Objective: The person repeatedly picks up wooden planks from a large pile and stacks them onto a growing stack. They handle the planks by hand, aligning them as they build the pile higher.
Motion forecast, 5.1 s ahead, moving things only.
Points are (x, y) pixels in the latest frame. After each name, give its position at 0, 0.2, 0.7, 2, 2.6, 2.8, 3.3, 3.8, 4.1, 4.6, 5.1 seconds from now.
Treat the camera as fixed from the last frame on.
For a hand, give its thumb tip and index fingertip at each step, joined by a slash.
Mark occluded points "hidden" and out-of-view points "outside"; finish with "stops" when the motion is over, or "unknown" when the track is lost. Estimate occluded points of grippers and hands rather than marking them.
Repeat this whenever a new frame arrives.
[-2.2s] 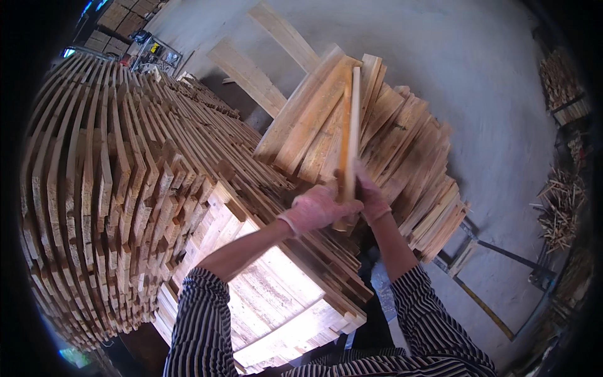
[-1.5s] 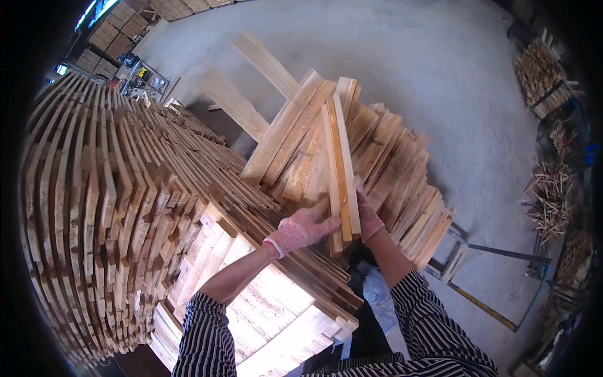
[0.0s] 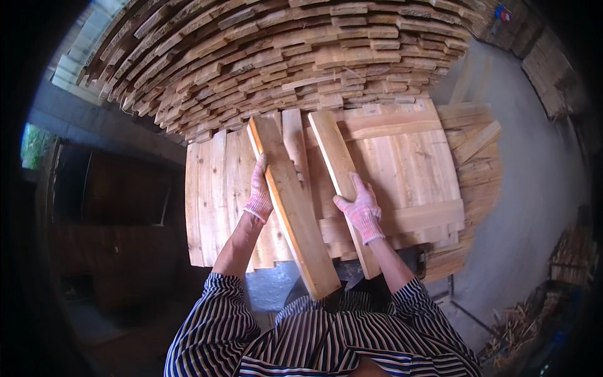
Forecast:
pale wooden plank: (344, 193) (337, 176) hidden (368, 176) stops
pair of orange-edged wooden planks: (292, 205) (284, 205) (316, 192) (343, 173) stops
bundle of wooden planks: (480, 146) (480, 146) (480, 146) (480, 146) (465, 143) (462, 139) (462, 173) (471, 178) (477, 176) (488, 104) (429, 124)
light wooden plank: hidden hidden hidden hidden (496, 139) (496, 139) (496, 139) (495, 141) (507, 163) (510, 101) (451, 126)
left hand: (270, 153)/(294, 153) (264, 163)/(283, 162) (297, 145)/(314, 148) (401, 143)/(392, 124) (467, 172)/(470, 147) (460, 165)/(469, 143) (469, 185)/(477, 173) (485, 154)/(478, 147) (499, 198)/(489, 171) (527, 151)/(499, 105) (447, 126)/(442, 119)
right hand: (342, 197)/(361, 172) (329, 177)/(346, 161) (313, 199)/(342, 175) (365, 170)/(380, 160) (462, 221)/(457, 205) (480, 203)/(479, 193) (487, 177)/(476, 174) (495, 180)/(483, 180) (499, 180)/(488, 174) (458, 177)/(477, 154) (458, 181)/(474, 146)

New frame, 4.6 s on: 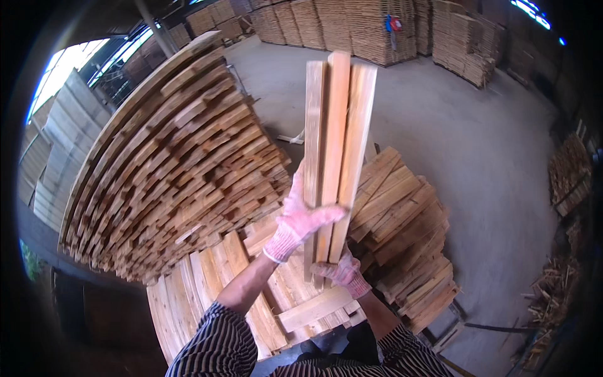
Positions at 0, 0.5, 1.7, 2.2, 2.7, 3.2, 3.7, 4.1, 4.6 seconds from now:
bundle of wooden planks: (339, 160) (249, 242) (272, 270) (278, 282) (278, 282) hidden hidden hidden hidden
light wooden plank: (313, 165) (236, 252) (246, 309) (298, 259) (304, 265) hidden hidden hidden hidden
knotty brown wooden plank: hidden hidden hidden hidden (365, 200) (371, 184) (396, 187) (408, 206) (409, 234)
left hand: (338, 217)/(313, 174) (247, 246)/(254, 235) (233, 280)/(256, 279) (287, 289)/(274, 259) (286, 294)/(271, 260) (363, 215)/(352, 201) (384, 234)/(377, 216) (348, 198)/(338, 180) (356, 209)/(345, 189)
right hand: (314, 267)/(333, 229) (274, 289)/(292, 242) (281, 278)/(293, 258) (295, 274)/(306, 248) (305, 265)/(312, 251) (300, 272)/(309, 256) (391, 217)/(387, 218) (402, 226)/(391, 226) (399, 263)/(392, 261)

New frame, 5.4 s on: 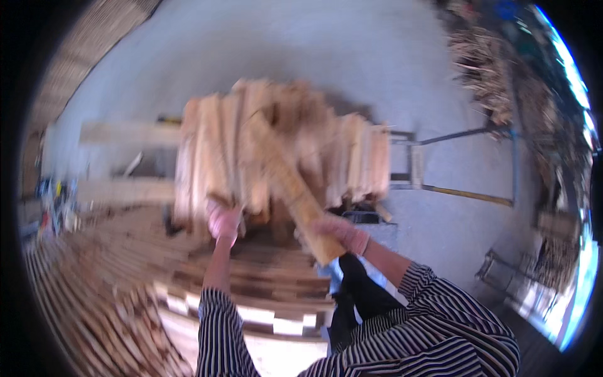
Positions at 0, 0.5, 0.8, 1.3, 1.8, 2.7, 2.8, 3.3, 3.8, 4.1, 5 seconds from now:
knotty brown wooden plank: (294, 188) (386, 251) (381, 133) (293, 176) (321, 194) (303, 203) (308, 202) (197, 285) outside (262, 366) outside
tan wooden plank: hidden hidden hidden (228, 163) (237, 159) (224, 167) (233, 158) (191, 315) outside outside outside
reddish wooden plank: hidden hidden hidden hidden hidden (319, 193) (322, 188) (210, 268) (243, 347) (225, 306) (225, 323)
left hand: (240, 208)/(207, 199) (245, 205)/(215, 197) (233, 209)/(206, 199) (308, 209)/(278, 187) (243, 203)/(222, 188) (261, 215)/(238, 198) (267, 215)/(260, 202) outside/(212, 346) outside/(240, 361) (250, 364)/(249, 348) outside/(240, 376)
right hand: (311, 227)/(300, 222) (372, 254)/(371, 257) (377, 155)/(372, 160) (285, 171)/(287, 177) (326, 200)/(319, 207) (316, 197)/(304, 206) (313, 195)/(298, 203) (274, 334)/(252, 309) (266, 359)/(240, 332) (234, 310)/(219, 291) outside/(224, 363)

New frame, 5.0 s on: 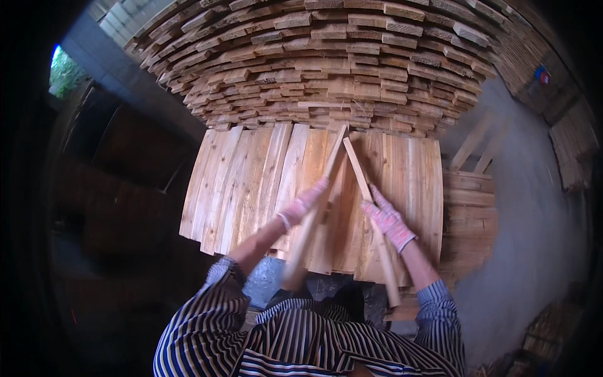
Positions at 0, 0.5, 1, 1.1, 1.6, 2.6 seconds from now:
knotty brown wooden plank: (373, 219) (377, 154) (383, 146) (409, 160) (407, 148) hidden
tan wooden plank: (316, 207) (245, 143) (289, 142) (318, 146) (365, 148) hidden
pair of wooden planks: hidden hidden hidden hidden (478, 186) (474, 228)
left hand: (319, 190)/(322, 192) (246, 158)/(251, 133) (253, 157)/(260, 133) (263, 158)/(270, 130) (451, 186)/(455, 170) (444, 250)/(441, 237)
right hand: (353, 209)/(365, 185) (382, 162)/(367, 137) (364, 153)/(363, 134) (361, 161)/(363, 138) (433, 240)/(449, 230) (468, 233)/(459, 231)

